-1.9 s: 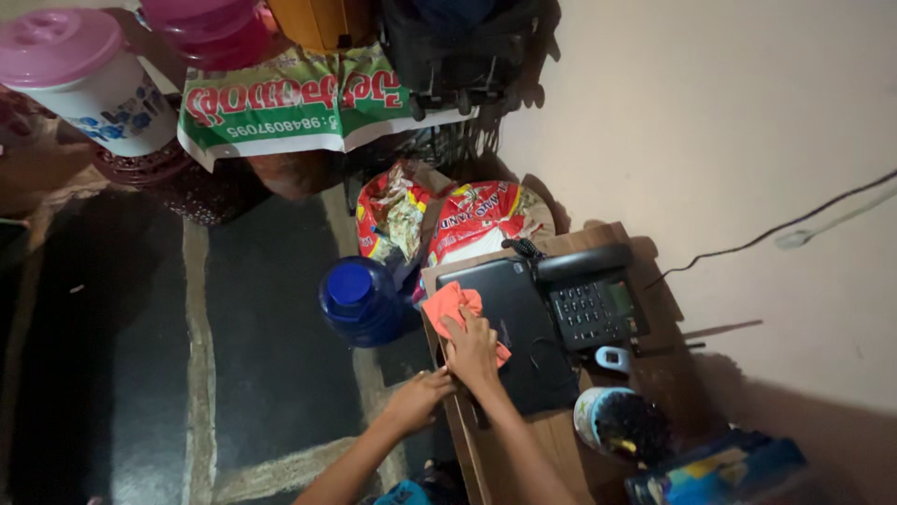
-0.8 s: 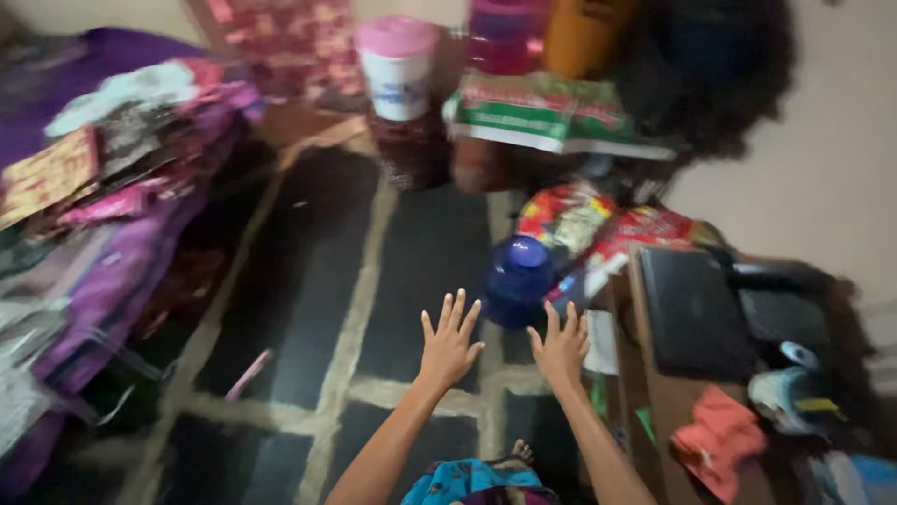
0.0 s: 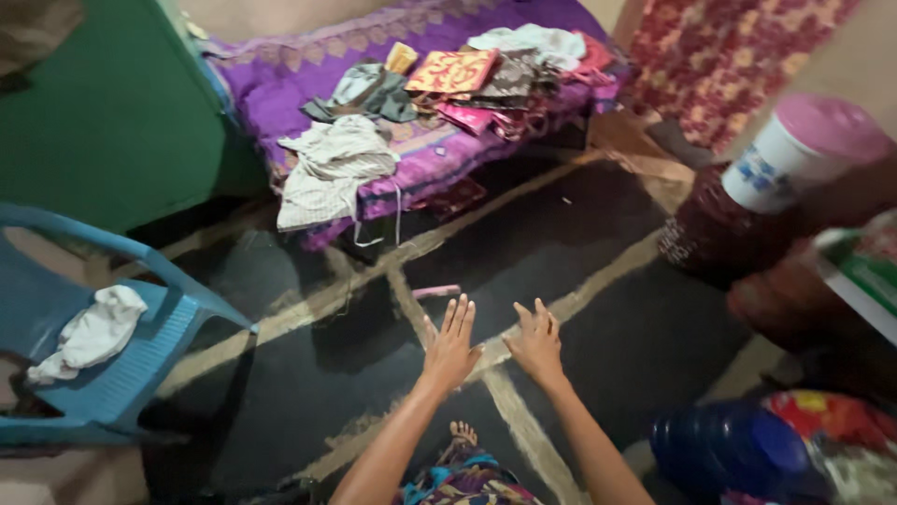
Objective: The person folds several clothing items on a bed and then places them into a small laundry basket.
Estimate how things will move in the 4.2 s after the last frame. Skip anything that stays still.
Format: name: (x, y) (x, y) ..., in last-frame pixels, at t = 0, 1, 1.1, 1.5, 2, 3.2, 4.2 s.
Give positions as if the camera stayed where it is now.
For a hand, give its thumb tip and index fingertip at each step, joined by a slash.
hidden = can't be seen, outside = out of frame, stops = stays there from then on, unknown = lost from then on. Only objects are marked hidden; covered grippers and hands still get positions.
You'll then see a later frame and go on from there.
pink comb: (436, 292) (436, 292) (436, 292) (436, 292) (436, 292) (453, 289) (547, 347)
left hand: (482, 350)/(469, 302) (428, 294)/(423, 256) (421, 296)/(419, 259) (413, 303)/(421, 272) (420, 319)/(427, 294) (447, 292)/(430, 280) (502, 341)/(506, 338)
right hand: (504, 338)/(517, 304) (464, 284)/(470, 256) (461, 280)/(470, 252) (460, 301)/(465, 272) (473, 310)/(479, 289) (462, 290)/(464, 289) (573, 328)/(575, 329)

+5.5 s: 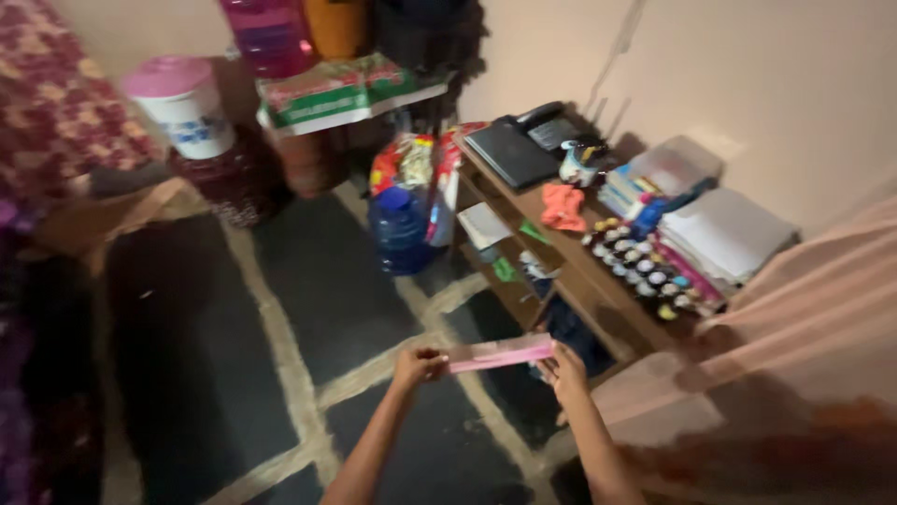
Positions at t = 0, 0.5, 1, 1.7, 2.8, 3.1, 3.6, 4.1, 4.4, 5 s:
pink comb: (499, 352) (562, 343) (547, 338) (534, 320) (555, 300) hidden hidden hidden hidden hidden
wooden desk drawer: (589, 320) (589, 320) (583, 320) (570, 329) (562, 314) (562, 305) (580, 313) (599, 319) (599, 319) hidden
left hand: (446, 357)/(446, 356) (525, 357)/(526, 355) (520, 363)/(519, 358) (522, 351)/(519, 347) (538, 359)/(537, 354) (530, 348)/(532, 344) (530, 350)/(532, 348) (540, 346)/(529, 312) (509, 326)/(494, 286) (302, 342)/(270, 315)
right hand: (552, 337)/(548, 334) (626, 358)/(622, 363) (619, 349)/(629, 353) (607, 350)/(596, 359) (557, 346)/(561, 320) (559, 340)/(552, 311) (588, 343)/(573, 321) (568, 344)/(561, 311) (525, 326)/(521, 288) (352, 331)/(335, 293)

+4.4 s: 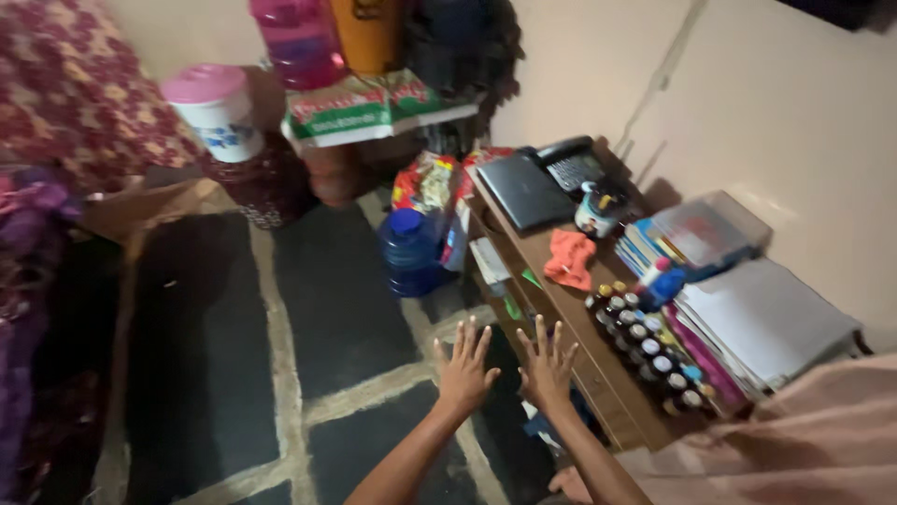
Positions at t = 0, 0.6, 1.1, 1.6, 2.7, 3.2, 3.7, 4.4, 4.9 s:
left hand: (498, 373)/(487, 326) (272, 361)/(243, 330) (83, 430)/(13, 421) outside outside outside outside outside outside
right hand: (521, 372)/(520, 330) (329, 354)/(314, 313) (141, 403)/(102, 369) outside outside outside outside outside outside

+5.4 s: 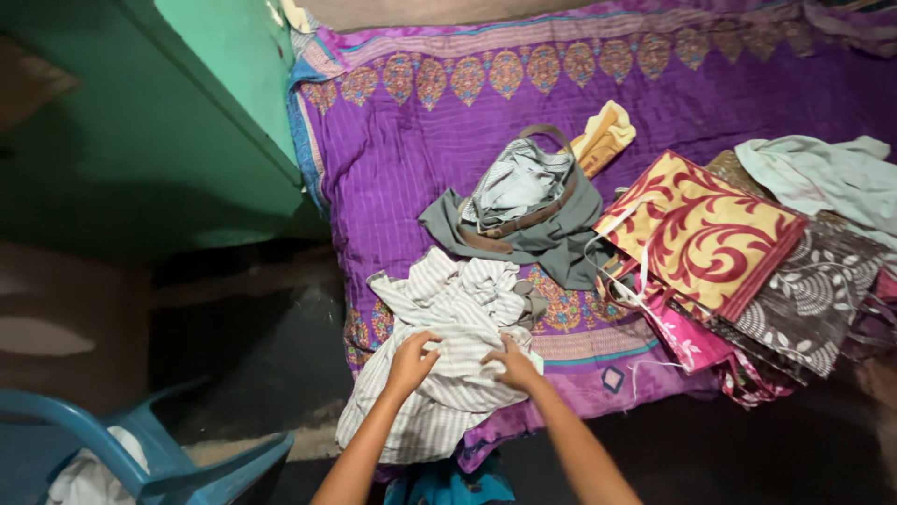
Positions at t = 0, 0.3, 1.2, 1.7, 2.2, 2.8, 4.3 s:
grey and white striped cloth: (446, 353) (446, 356) (477, 368) (548, 348) (549, 430) (484, 457) outside
left hand: (437, 353)/(438, 339) (427, 373)/(419, 353) (473, 431)/(487, 385) (469, 394)/(439, 338) (496, 339)/(515, 316) (562, 292)/(577, 281) (559, 454)/(593, 393)
right hand: (493, 380)/(480, 357) (471, 377)/(471, 371) (528, 349)/(534, 331) (620, 407)/(644, 334) (693, 407)/(665, 368) outside/(491, 473) outside

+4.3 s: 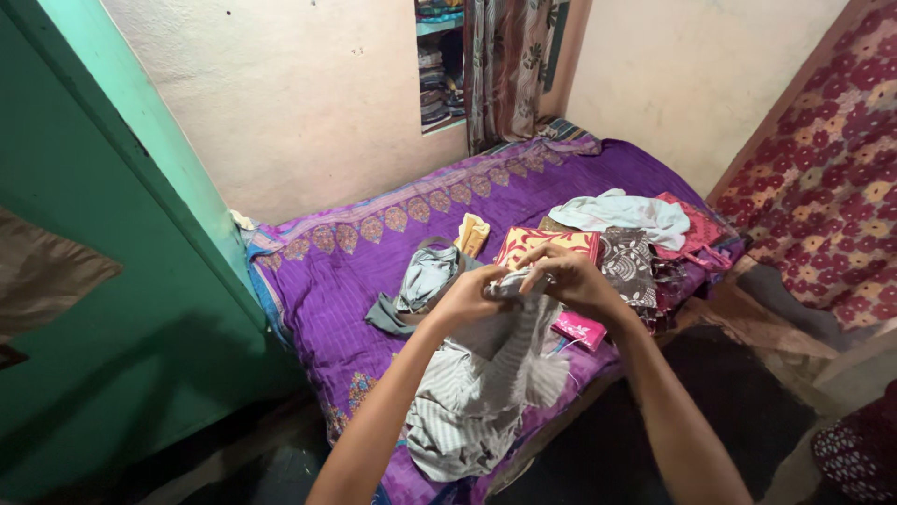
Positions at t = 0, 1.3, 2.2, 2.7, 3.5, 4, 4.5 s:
grey and white striped cloth: (481, 379) (488, 389) (528, 377) (556, 352) (611, 403) (605, 383) (578, 422)
left hand: (514, 304)/(513, 270) (523, 317)/(531, 295) (467, 332)/(472, 324) (570, 292)/(579, 276) (586, 285)/(593, 278) (598, 284)/(597, 277) (643, 366)/(665, 363)
right hand: (540, 296)/(523, 287) (544, 324)/(538, 320) (703, 331)/(649, 316) (765, 308)/(764, 285) (746, 411)/(705, 372) (737, 339)/(720, 307) (718, 336)/(709, 292)

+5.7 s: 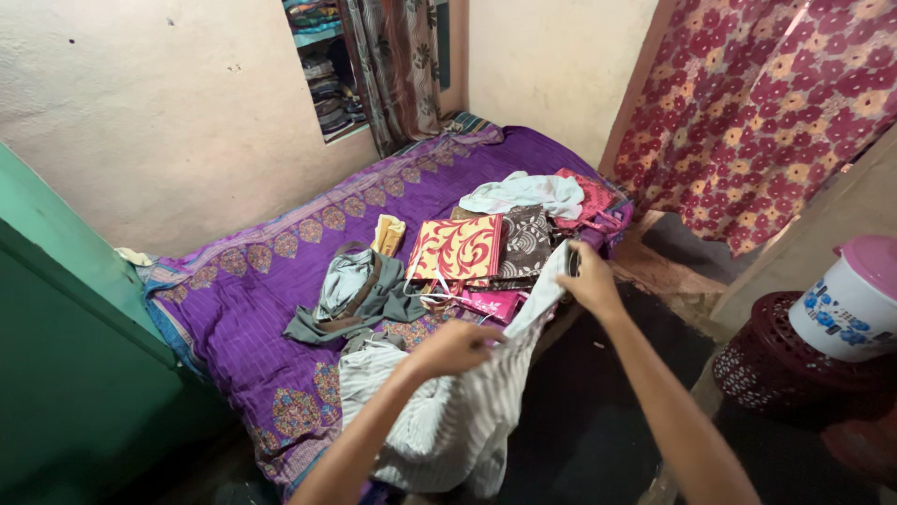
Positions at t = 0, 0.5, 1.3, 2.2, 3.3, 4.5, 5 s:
grey and white striped cloth: (455, 404) (463, 391) (477, 401) (495, 367) (560, 361) (579, 393) (615, 363)
left hand: (490, 359)/(508, 342) (413, 284)/(416, 273) (529, 357)/(536, 342) (450, 227)/(444, 223) (496, 305)/(487, 316) (602, 372)/(598, 362) (554, 313)/(553, 316)
right hand: (560, 279)/(573, 247) (574, 356)/(523, 333) (578, 265)/(605, 237) (603, 335)/(566, 304) (714, 254)/(737, 228) (697, 252)/(723, 223) (793, 255)/(819, 225)

